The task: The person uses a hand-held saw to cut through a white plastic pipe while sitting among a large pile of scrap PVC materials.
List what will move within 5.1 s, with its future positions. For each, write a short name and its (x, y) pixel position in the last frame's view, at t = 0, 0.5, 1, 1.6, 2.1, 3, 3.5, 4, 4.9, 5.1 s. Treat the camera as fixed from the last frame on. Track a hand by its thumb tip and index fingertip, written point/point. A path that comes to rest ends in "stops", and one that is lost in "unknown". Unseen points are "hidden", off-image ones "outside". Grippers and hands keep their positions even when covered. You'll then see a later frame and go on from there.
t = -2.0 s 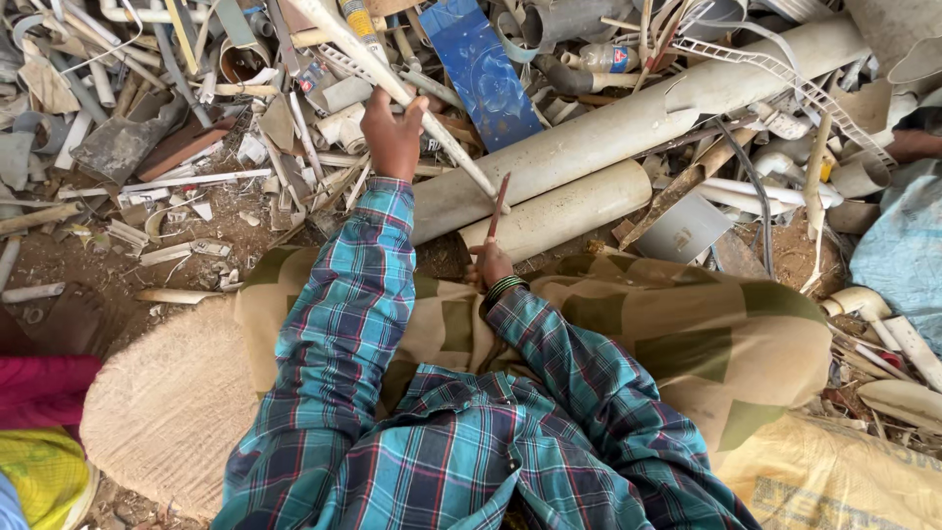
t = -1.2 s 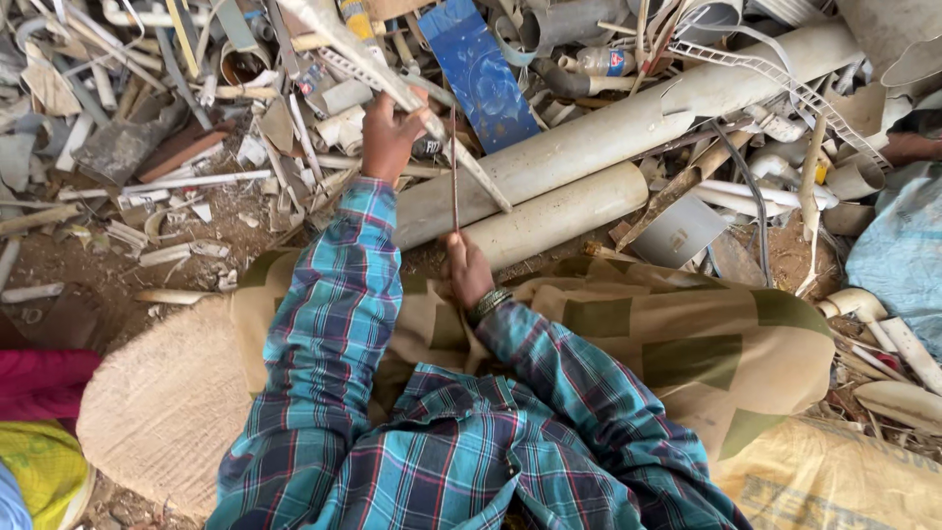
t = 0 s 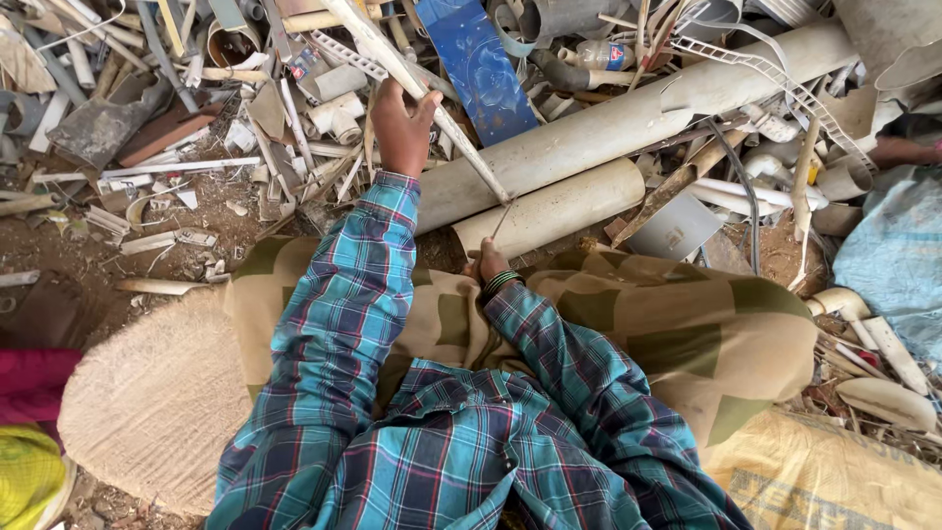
long tapered white plastic pipe piece: (395, 65) (401, 56) (397, 61) (400, 59) (398, 55) (401, 71) (406, 69) (412, 68) (414, 64) (402, 69)
thin reddish hand saw blade: (500, 222) (467, 152) (500, 185) (476, 182) (491, 170) (473, 167) (474, 170) (495, 192) (497, 176) (500, 185)
left hand: (439, 92)/(421, 82) (457, 111)/(448, 94) (455, 116)/(450, 94) (450, 118)/(446, 96) (454, 112)/(446, 90) (462, 102)/(429, 82) (464, 103)/(431, 90) (468, 109)/(448, 93) (467, 112)/(455, 94) (459, 105)/(448, 89)
right hand: (477, 222)/(455, 240) (470, 219)/(452, 227) (483, 215)/(462, 228) (473, 218)/(458, 228) (479, 217)/(463, 229) (462, 224)/(448, 234) (466, 228)/(455, 238) (483, 218)/(472, 222) (484, 220)/(470, 230) (484, 222)/(470, 233)

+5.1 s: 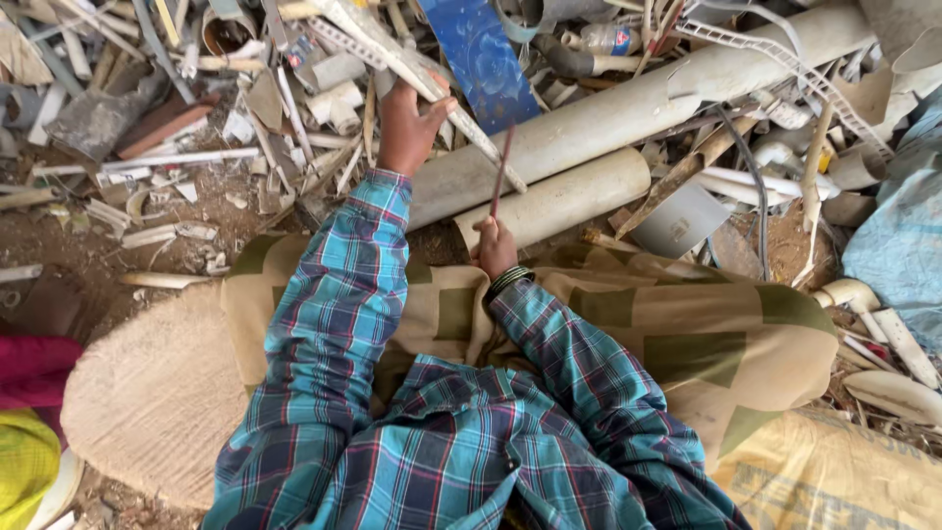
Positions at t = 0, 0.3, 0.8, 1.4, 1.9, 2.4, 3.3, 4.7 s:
long tapered white plastic pipe piece: (396, 57) (403, 55) (392, 58) (394, 49) (376, 46) (367, 47) (387, 43) (331, 37)
thin reddish hand saw blade: (500, 175) (502, 175) (511, 188) (472, 141) (516, 181) (507, 178) (490, 167) (492, 146)
left hand: (456, 94)/(444, 77) (461, 96)/(447, 78) (453, 92)/(437, 77) (459, 98)/(446, 82) (462, 119)/(459, 103) (461, 116)/(459, 102) (472, 111)/(462, 99) (471, 108)/(466, 93)

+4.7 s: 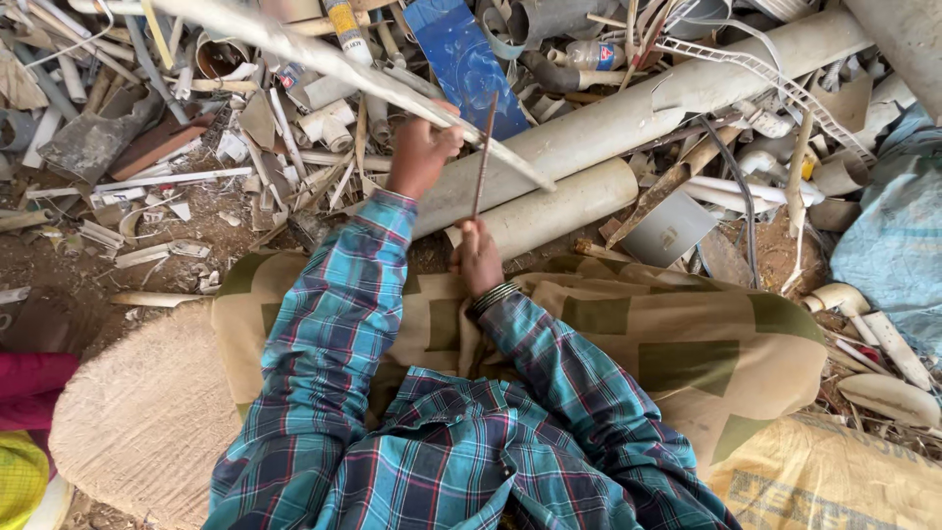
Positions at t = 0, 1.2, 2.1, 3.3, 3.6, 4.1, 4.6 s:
long tapered white plastic pipe piece: (324, 59) (250, 180) (260, 126) (257, 118) (255, 122) (254, 137) (251, 125)
thin reddish hand saw blade: (483, 160) (471, 150) (459, 137) (468, 155) (455, 153) (475, 163) (515, 165)
left hand: (460, 124)/(456, 110) (464, 109)/(443, 118) (414, 73)/(392, 101) (389, 67)/(368, 101) (386, 70)/(369, 98) (394, 85)/(373, 103) (388, 80)/(371, 97)
right hand: (469, 221)/(456, 226) (484, 213)/(473, 219) (492, 197)/(484, 196) (487, 200)/(485, 188) (484, 211)/(481, 198) (490, 203)/(486, 196) (500, 206)/(495, 202)

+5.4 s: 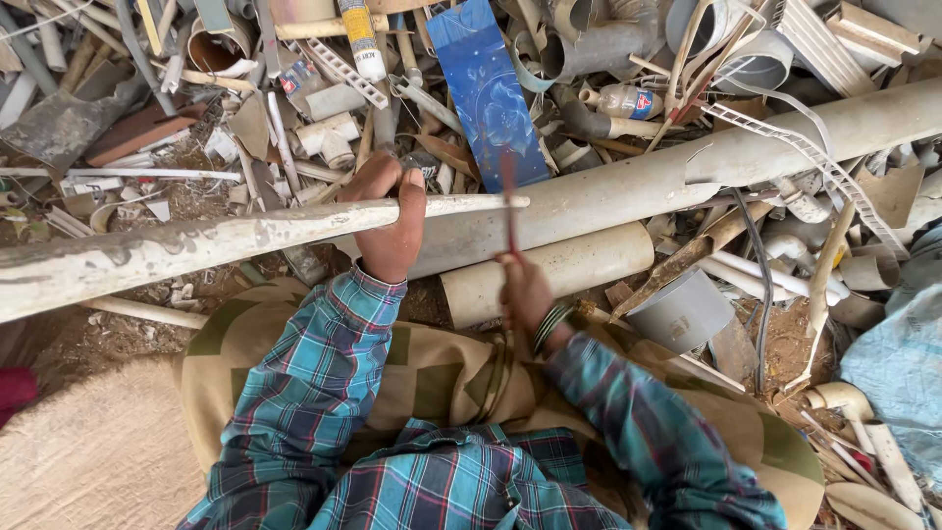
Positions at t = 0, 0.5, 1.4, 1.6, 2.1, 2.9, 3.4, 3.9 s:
long tapered white plastic pipe piece: (235, 237) (244, 239) (253, 192) (262, 173) (268, 170) (286, 136) (289, 131) (294, 115)
thin reddish hand saw blade: (511, 206) (463, 196) (483, 204) (483, 200) (497, 196) (504, 208) (529, 221) (506, 216)
left hand: (414, 170)/(391, 192) (414, 172)/(393, 193) (458, 188)/(427, 203) (461, 185)/(426, 199) (488, 200)/(459, 200) (484, 176)/(453, 182) (494, 172)/(464, 187) (490, 164)/(461, 181)
right hand: (500, 260)/(492, 257) (488, 268)/(476, 260) (488, 270)/(479, 265) (491, 268)/(481, 262) (509, 273)/(501, 268) (512, 278)/(505, 273) (510, 271)/(502, 270) (490, 287)/(487, 284)

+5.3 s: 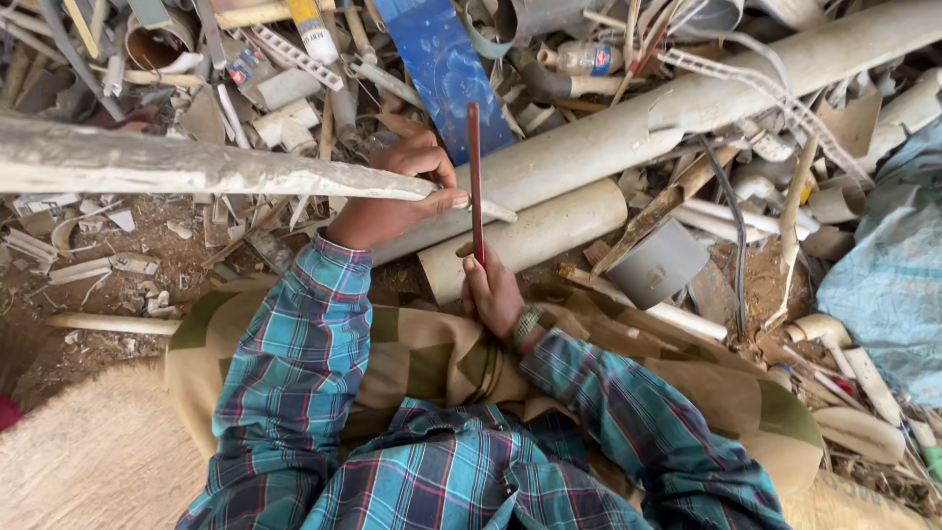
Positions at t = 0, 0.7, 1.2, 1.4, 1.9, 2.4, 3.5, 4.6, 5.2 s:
long tapered white plastic pipe piece: (235, 171) (289, 175) (310, 229) (326, 225) (260, 236) (292, 189) (229, 196) (185, 215) (184, 203)
thin reddish hand saw blade: (475, 187) (453, 186) (474, 208) (481, 202) (503, 184) (425, 192) (444, 184) (447, 188) (488, 214)
left hand: (464, 198)/(439, 187) (374, 148)/(389, 150) (428, 155)/(429, 159) (409, 170)/(410, 175) (362, 171)/(380, 171) (345, 143)/(362, 160) (347, 147)/(363, 160) (350, 150)/(370, 164) (353, 146)/(373, 162)
right hand: (477, 260)/(471, 260) (470, 259)/(464, 237) (456, 288)/(458, 259) (432, 306)/(430, 287) (500, 239)/(495, 226) (468, 257)/(470, 245) (462, 260)/(466, 256) (461, 262)/(460, 249) (469, 257)/(471, 248)

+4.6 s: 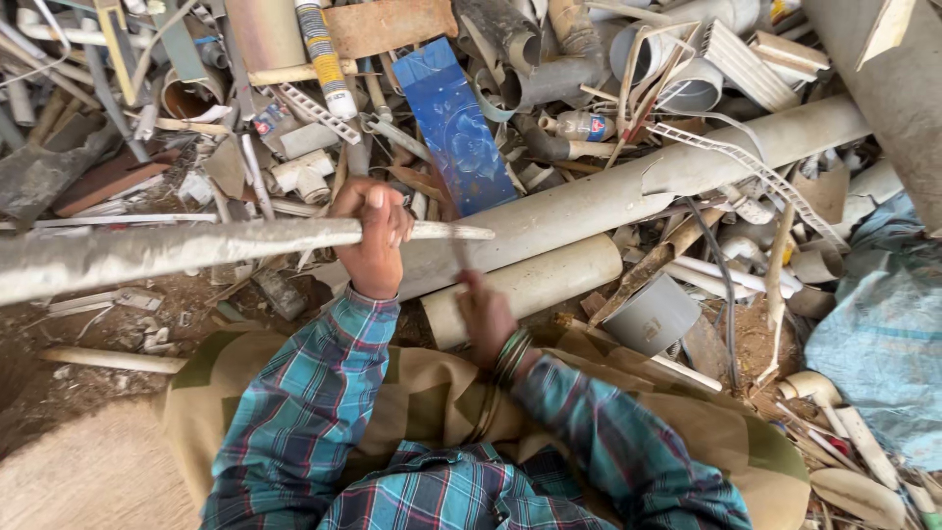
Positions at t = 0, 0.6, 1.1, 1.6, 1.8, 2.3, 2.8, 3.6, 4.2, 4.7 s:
long tapered white plastic pipe piece: (221, 244) (220, 233) (215, 244) (232, 232) (221, 227) (233, 231) (312, 224) (336, 216) stops
thin reddish hand saw blade: (453, 224) (491, 250) (464, 239) (454, 225) (481, 244) (434, 235) (500, 241) (506, 244) (441, 210) (484, 240)
left hand: (374, 189)/(390, 202) (377, 186)/(393, 200) (382, 190)/(396, 202) (368, 184)/(387, 197) (372, 184)/(388, 198) (352, 179)/(369, 193) (367, 175)/(381, 192) (363, 171)/(379, 192) (360, 170)/(377, 194) (376, 176)/(387, 198)
right hand: (464, 294)/(464, 283) (472, 290)/(474, 281) (461, 300)/(463, 285) (461, 300)/(463, 286) (466, 302)/(468, 290) (452, 313)/(455, 293) (474, 293)/(479, 282) (482, 290)/(484, 285) (466, 289)/(465, 279) (485, 271)/(486, 264)

